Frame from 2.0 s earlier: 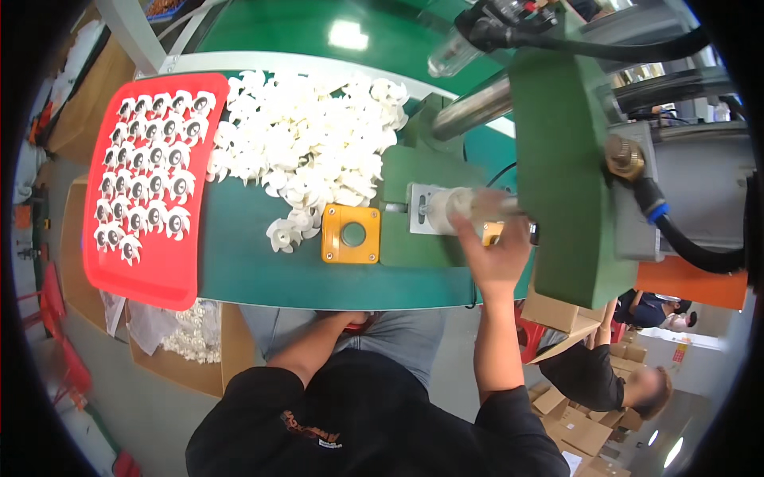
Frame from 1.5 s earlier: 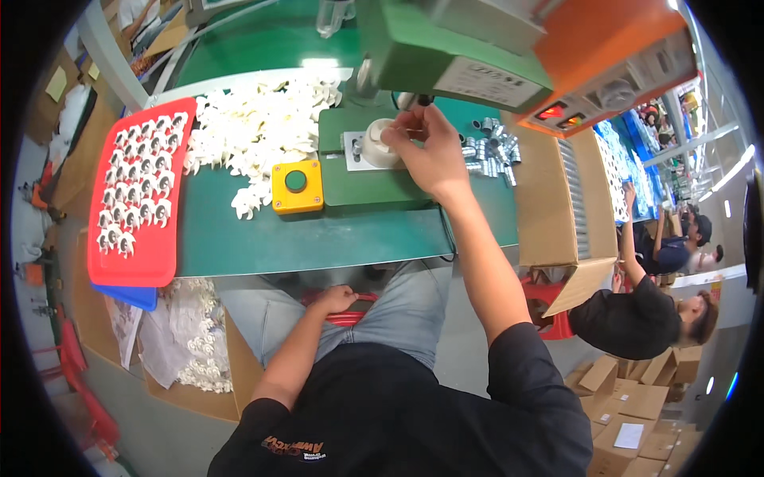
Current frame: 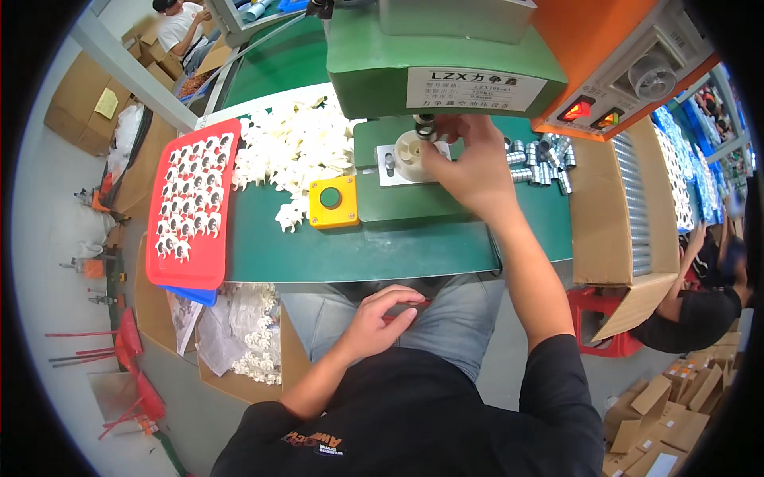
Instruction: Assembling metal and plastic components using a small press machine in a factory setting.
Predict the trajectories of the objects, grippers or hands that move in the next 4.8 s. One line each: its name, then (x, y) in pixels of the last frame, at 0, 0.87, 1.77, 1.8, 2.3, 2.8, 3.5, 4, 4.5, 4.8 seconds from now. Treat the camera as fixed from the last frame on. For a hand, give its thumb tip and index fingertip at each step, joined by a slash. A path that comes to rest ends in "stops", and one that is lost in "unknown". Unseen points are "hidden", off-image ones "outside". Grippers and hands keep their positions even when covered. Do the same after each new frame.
white plastic impeller: (412, 151) (412, 151) (412, 151) (412, 151) (412, 151) (412, 151) (314, 166) (190, 256) (190, 247) (190, 247)
metal sleeve ring: hidden (422, 245) (414, 253) (414, 253) (414, 253) (429, 239) (420, 118) hidden hidden hidden
left hand: (414, 310)/(421, 298) (352, 265)/(350, 242) (351, 230)/(340, 200) (350, 230)/(339, 200) (338, 211)/(334, 192) (366, 182)/(359, 163) (337, 176)/(309, 149) (201, 261)/(185, 256) (203, 241)/(189, 233) (294, 233)/(281, 208)
right hand: (425, 144)/(439, 112) (427, 249)/(430, 237) (481, 207)/(498, 184) (482, 206)/(498, 184) (424, 264)/(435, 243) (429, 245)/(435, 228) (417, 129)/(435, 120) (452, 141)/(460, 120) (491, 183)/(495, 168) (492, 202)/(497, 187)

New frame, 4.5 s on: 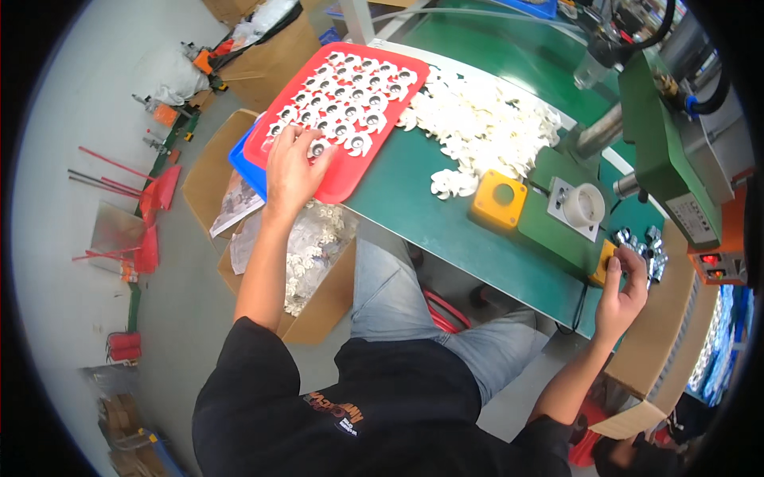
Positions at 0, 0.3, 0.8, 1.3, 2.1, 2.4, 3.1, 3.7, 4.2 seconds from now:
white plastic impeller: hidden (446, 183) (595, 203) (592, 204) (592, 204) (592, 204) (584, 192) (293, 162) (302, 166)
metal sleeve ring: hidden hidden hidden hidden hidden hidden (633, 220) (603, 187) (609, 194)
left hand: (334, 151)/(322, 136) (438, 199)/(439, 170) (586, 217)/(590, 198) (554, 209)/(555, 177) (506, 209)/(511, 190) (524, 210)/(528, 194) (581, 206)/(579, 171) (296, 173)/(283, 147) (307, 174)/(295, 148)
right hand: (614, 260)/(621, 249) (606, 274)/(615, 265) (595, 301)/(607, 293) (597, 274)/(624, 263) (620, 238)/(615, 219) (615, 233)/(618, 221) (645, 218)/(647, 206) (623, 189)/(616, 187) (622, 203)/(622, 203)

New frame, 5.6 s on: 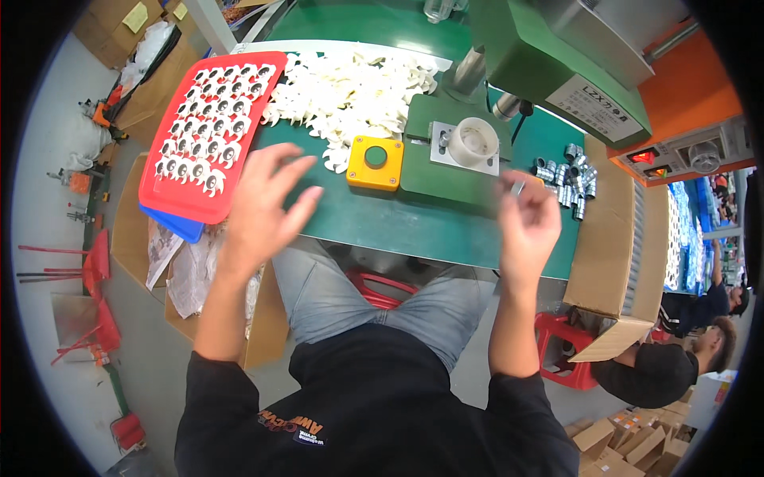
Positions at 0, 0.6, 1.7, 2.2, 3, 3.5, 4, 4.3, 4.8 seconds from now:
white plastic impeller: hidden (383, 124) (471, 140) (472, 138) (472, 138) (472, 138) (472, 138) (493, 111) (384, 107)
metal sleeve ring: (517, 188) (464, 224) (463, 229) (465, 228) (465, 228) (464, 221) (468, 235) (517, 193) (511, 118)
metal sleeve ring: hidden (461, 225) (460, 226) (460, 226) (460, 226) (460, 226) (464, 232) (470, 224) (482, 208)
left hand: (312, 190)/(309, 161) (384, 128)/(381, 116) (471, 122)/(462, 106) (479, 123)/(471, 101) (395, 177)/(387, 154) (398, 162)/(388, 142) (460, 153)/(451, 109) (506, 134)/(491, 90) (401, 131)/(382, 93)
right hand: (502, 196)/(516, 196) (459, 239)/(469, 234) (460, 243)/(474, 231) (473, 246)/(487, 235) (514, 212)/(533, 195) (459, 245)/(472, 224) (461, 242)/(474, 230) (508, 204)/(533, 190) (498, 128)/(522, 114)

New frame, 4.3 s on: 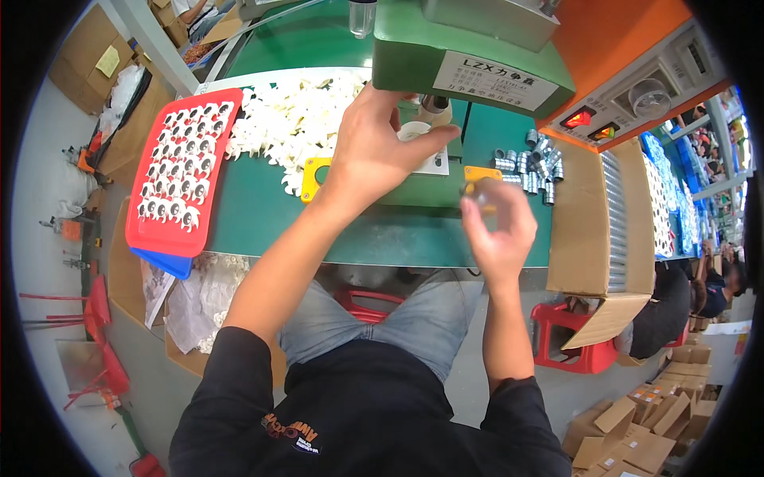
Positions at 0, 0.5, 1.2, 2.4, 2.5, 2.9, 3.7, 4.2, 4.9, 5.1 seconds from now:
white plastic impeller: (434, 113) (329, 128) hidden (150, 222) stops
metal sleeve ring: (469, 190) (450, 116) hidden hidden hidden hidden hidden hidden hidden hidden
metal sleeve ring: (429, 227) (437, 210) (450, 184) (432, 250) (434, 251) (439, 243) (421, 236) stops
left hand: (444, 133)/(423, 92) (343, 148)/(322, 115) (196, 237)/(180, 220) (157, 227)/(142, 222) (149, 230)/(135, 222) (261, 156)/(256, 127) (429, 163)/(425, 125) (396, 171)/(402, 132) (341, 193)/(339, 171) (338, 196)/(341, 176)
right hand: (462, 201)/(485, 183) (438, 128)/(460, 110) (440, 195)/(457, 176) (422, 256)/(431, 240) (422, 256)/(432, 238) (432, 247)/(436, 229) (420, 247)/(423, 227) (455, 231)/(469, 213) (467, 211)/(492, 187) (469, 212)/(491, 187)

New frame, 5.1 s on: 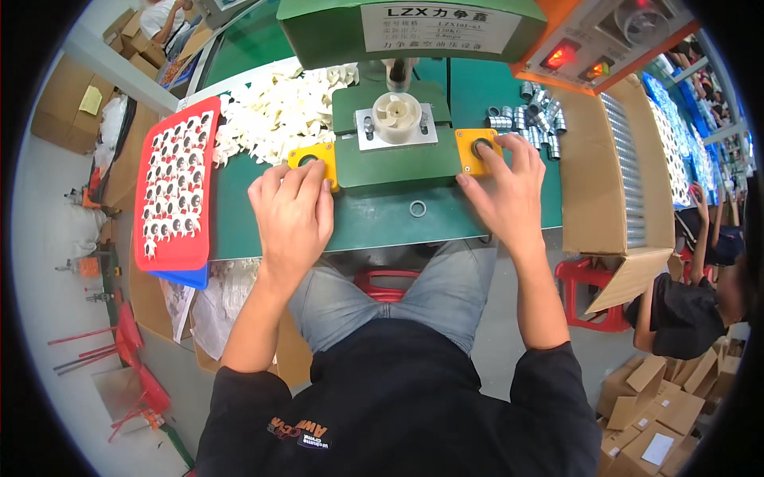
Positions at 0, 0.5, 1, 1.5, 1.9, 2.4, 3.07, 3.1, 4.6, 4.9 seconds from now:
white plastic impeller: (396, 113) (396, 113) (405, 79) (213, 131) (153, 254) (158, 246) (151, 235) (156, 228) (160, 250) (160, 250)
metal sleeve ring: (418, 209) (416, 209) (462, 137) hidden hidden hidden hidden hidden hidden hidden
left hand: (323, 186)/(322, 165) (337, 162)/(333, 148) (422, 97)/(384, 63) (236, 124)/(211, 113) (164, 258)/(148, 253) (169, 243)/(150, 239) (160, 228)/(155, 222) (162, 223)/(157, 217) (404, 123)/(396, 109) (401, 138)/(399, 121)
right hand: (465, 179)/(485, 149) (416, 223)/(430, 205) (459, 150)/(481, 135) (401, 85)/(425, 71) (431, 85)/(451, 56) (504, 153)/(515, 131) (290, 372)/(261, 348) (276, 394)/(246, 370) (472, 184)/(487, 146) (468, 183)/(483, 147)

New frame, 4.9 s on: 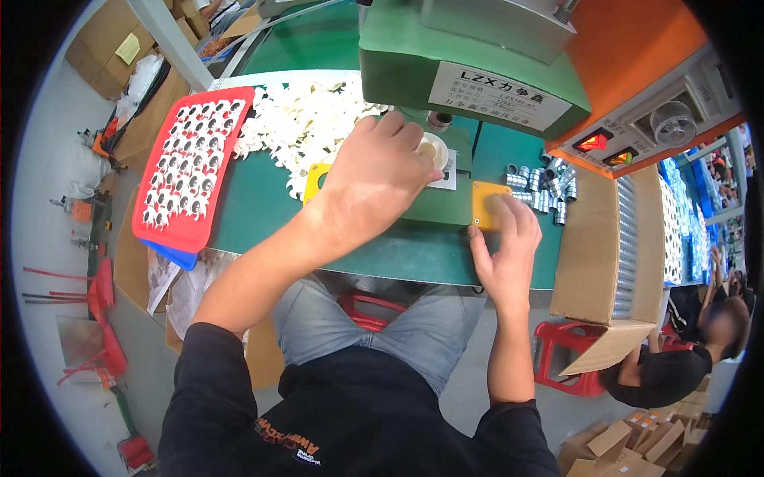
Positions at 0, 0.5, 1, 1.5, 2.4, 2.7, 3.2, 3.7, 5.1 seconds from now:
white plastic impeller: (430, 151) (428, 155) (428, 155) (428, 155) (397, 157) (213, 192) (168, 226) (169, 218) hidden
metal sleeve ring: hidden hidden hidden (547, 172) (515, 163) (529, 168) (525, 156) (530, 148) (540, 223)
left hand: (424, 178)/(427, 162) (343, 217)/(342, 187) (333, 208)/(335, 188) (349, 203)/(343, 178) (403, 172)/(385, 145) (219, 200)/(203, 191) (178, 228)/(168, 224) (176, 219)/(165, 211) (336, 215)/(337, 185)
right hand: (474, 233)/(496, 202) (462, 240)/(497, 205) (525, 207)/(541, 189) (548, 176)/(555, 164) (511, 170)/(518, 147) (524, 167)/(531, 143) (523, 160)/(530, 135) (521, 150)/(532, 128) (528, 229)/(547, 209)

